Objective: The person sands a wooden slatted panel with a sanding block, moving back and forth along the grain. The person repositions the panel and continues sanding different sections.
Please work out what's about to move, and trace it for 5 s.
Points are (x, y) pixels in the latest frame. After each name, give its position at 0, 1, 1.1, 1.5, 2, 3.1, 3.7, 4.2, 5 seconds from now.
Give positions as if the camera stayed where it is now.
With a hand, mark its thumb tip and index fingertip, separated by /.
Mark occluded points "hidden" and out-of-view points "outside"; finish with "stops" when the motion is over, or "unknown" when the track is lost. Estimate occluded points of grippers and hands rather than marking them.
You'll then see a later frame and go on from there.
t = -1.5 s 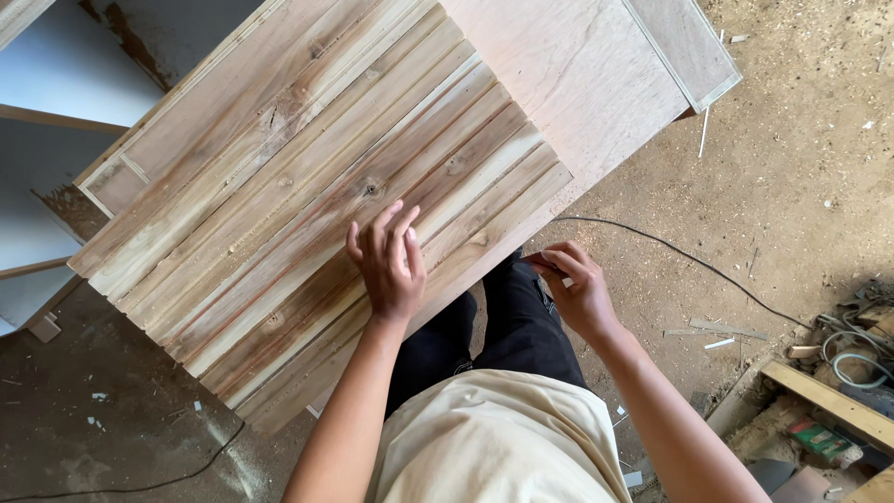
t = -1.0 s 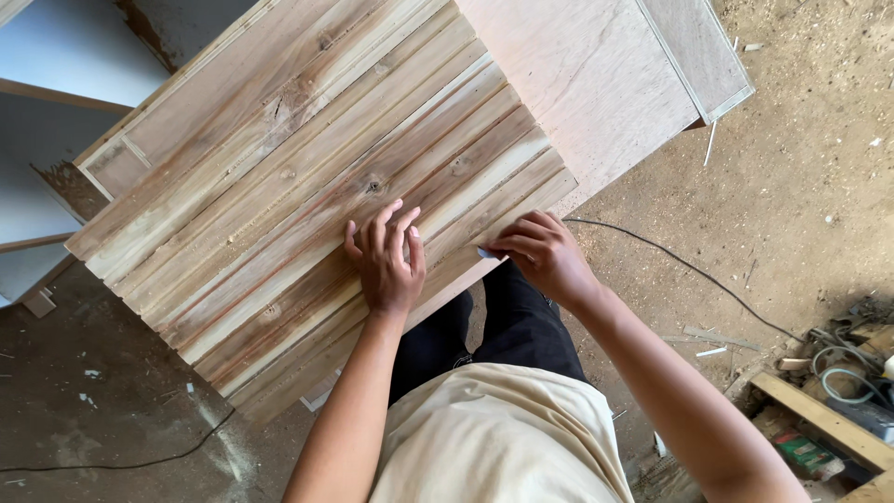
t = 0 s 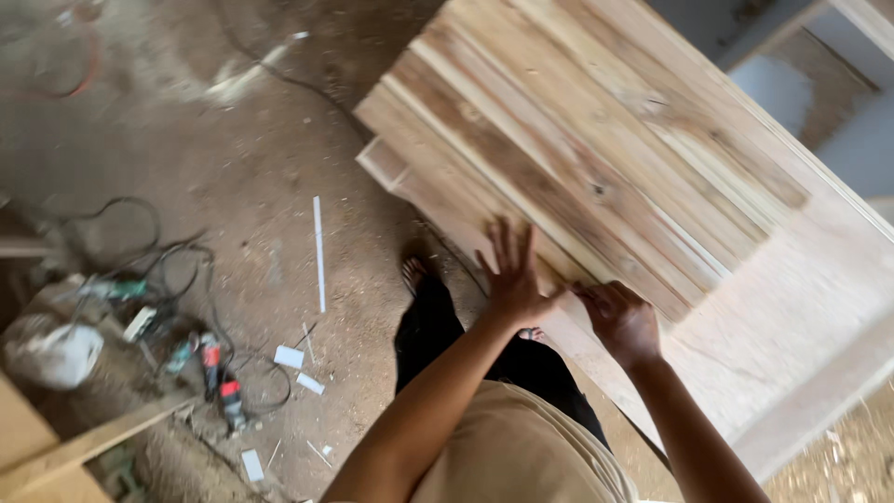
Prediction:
folded brown sandpaper: (580, 292) (593, 294) (602, 295) (606, 299) (591, 284) (632, 261) (602, 292) (596, 289) (584, 280)
left hand: (565, 287)/(529, 223) (581, 319)/(536, 224) (580, 316)/(536, 223) (578, 316)/(537, 223) (578, 317)/(538, 224) (579, 317)/(537, 223) (585, 311)/(540, 219) stops
right hand: (579, 301)/(586, 297) (590, 290)/(599, 301) (597, 293)/(607, 304) (595, 293)/(606, 304) (581, 279)/(591, 292) (624, 260)/(631, 272) (593, 291)/(596, 290) (583, 281)/(582, 281) (573, 276)/(577, 275)

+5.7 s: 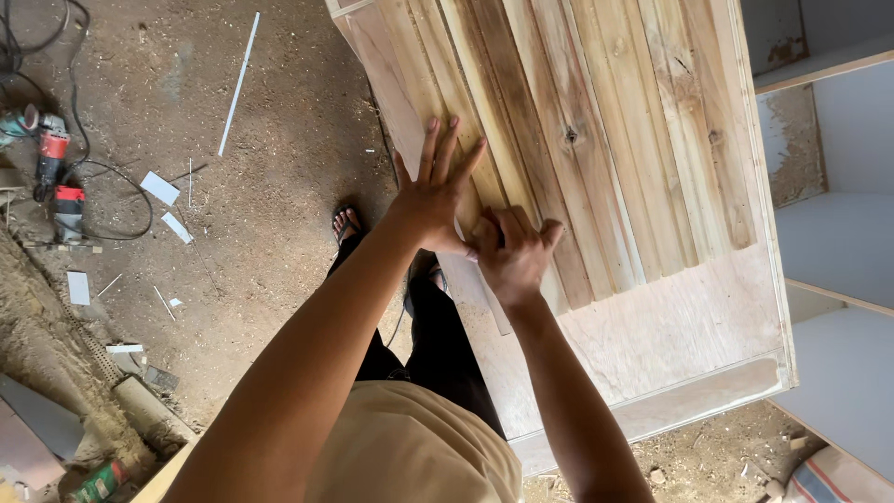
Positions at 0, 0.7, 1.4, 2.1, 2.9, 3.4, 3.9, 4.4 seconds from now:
right hand: (485, 222)/(491, 227) (488, 222)/(500, 229) (488, 218)/(493, 225) (496, 242)/(503, 218) (484, 221)/(495, 226) (487, 231)/(499, 235) (483, 215)/(492, 220) (488, 228)/(495, 228)

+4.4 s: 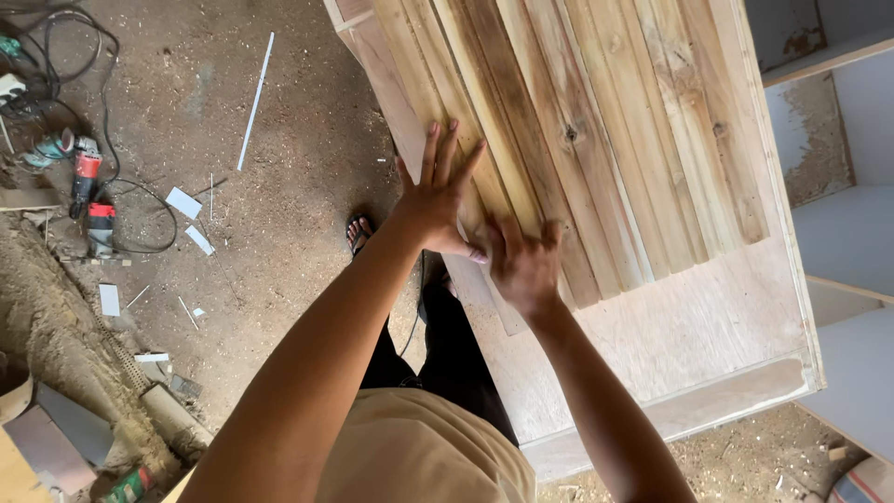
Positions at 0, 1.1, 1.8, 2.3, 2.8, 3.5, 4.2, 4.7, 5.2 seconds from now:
folded brown sandpaper: (496, 233) (537, 249) (514, 246) (502, 241) (500, 232) (504, 249) (506, 254) (505, 245) (504, 227)
right hand: (490, 229)/(497, 230) (534, 246)/(543, 245) (503, 245)/(516, 246) (497, 241)/(496, 237) (497, 229)/(494, 226) (499, 242)/(498, 238) (503, 250)/(500, 247) (499, 241)/(496, 240) (498, 231)/(499, 225)

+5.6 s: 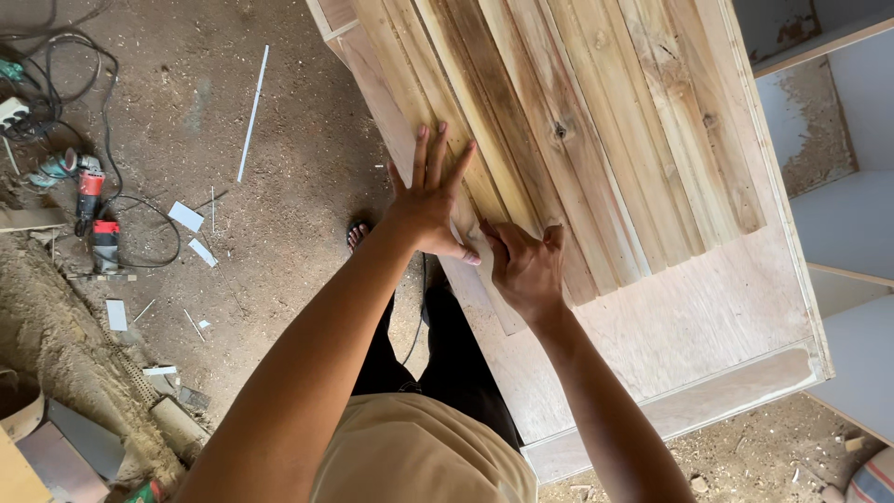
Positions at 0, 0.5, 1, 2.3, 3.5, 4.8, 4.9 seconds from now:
folded brown sandpaper: (494, 238) (492, 234) (484, 215) (522, 306) (505, 263) (528, 324) (549, 353)
right hand: (491, 232)/(490, 234) (489, 231)/(489, 230) (478, 213)/(477, 213) (512, 289)/(508, 285) (499, 254)/(502, 257) (522, 313)/(521, 317) (544, 346)/(543, 350)

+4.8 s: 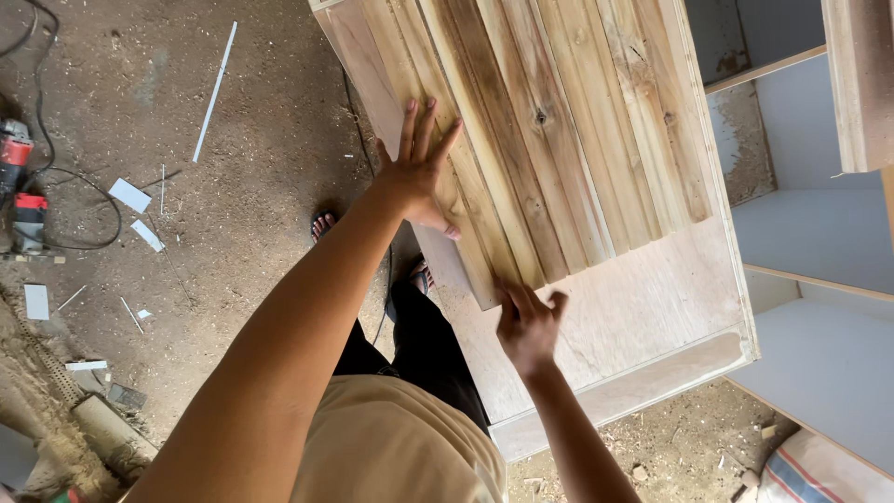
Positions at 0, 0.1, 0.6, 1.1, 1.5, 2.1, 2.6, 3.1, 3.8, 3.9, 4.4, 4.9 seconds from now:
folded brown sandpaper: (506, 298) (523, 327) (516, 301) (498, 273) (497, 269) (489, 264) (491, 272) (492, 274) (487, 262) (476, 229) (475, 226) (505, 303)
left hand: (461, 240)/(457, 119) (460, 241)/(456, 118) (475, 290)/(469, 175) (474, 303)/(469, 190) (475, 301)/(467, 190) (476, 304)/(469, 191) (474, 302)/(469, 191) (474, 300)/(466, 189) (472, 300)/(464, 188) (474, 300)/(460, 188) (473, 291)/(441, 182) (471, 284)/(437, 183)
right hand: (500, 287)/(499, 291) (519, 321)/(517, 325) (507, 302)/(512, 302) (492, 269)/(490, 273) (491, 265)/(490, 267) (488, 260)/(485, 264) (494, 265)/(486, 270) (492, 262)/(487, 267) (488, 253)/(480, 257) (471, 220)/(469, 226) (470, 214)/(470, 222) (496, 287)/(496, 293)

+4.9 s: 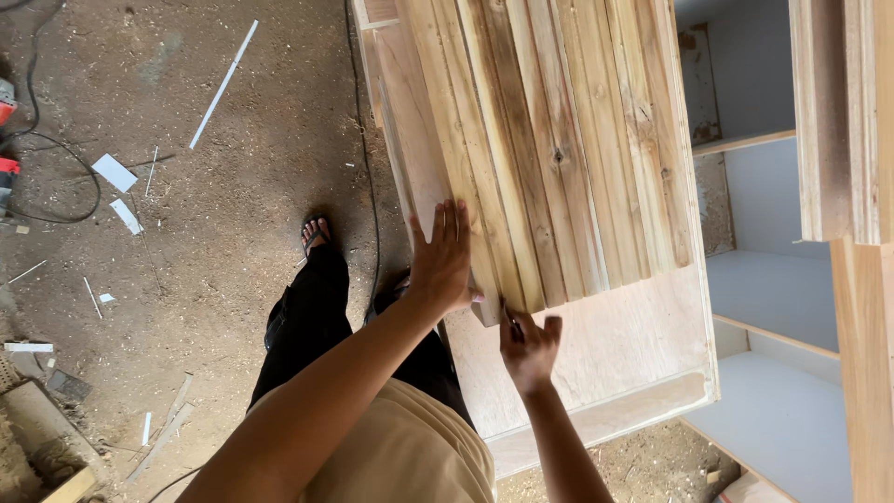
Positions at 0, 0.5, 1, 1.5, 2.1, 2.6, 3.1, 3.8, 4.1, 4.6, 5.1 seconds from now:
folded brown sandpaper: (513, 323) (513, 322) (521, 339) (528, 320) (518, 302) (515, 297) (519, 319) (520, 320) (554, 340) (515, 300) (504, 259)
left hand: (484, 302)/(467, 204) (481, 302)/(466, 206) (484, 302)/(468, 207) (496, 321)/(486, 213) stops
right hand: (506, 307)/(506, 313) (503, 306)/(503, 313) (510, 331)/(513, 338) (526, 322)/(527, 316) (514, 303)/(517, 296) (508, 294)/(512, 297) (510, 308)/(515, 309) (512, 311)/(516, 316) (548, 333)/(546, 342) (507, 295)/(511, 298) (497, 259)/(501, 257)

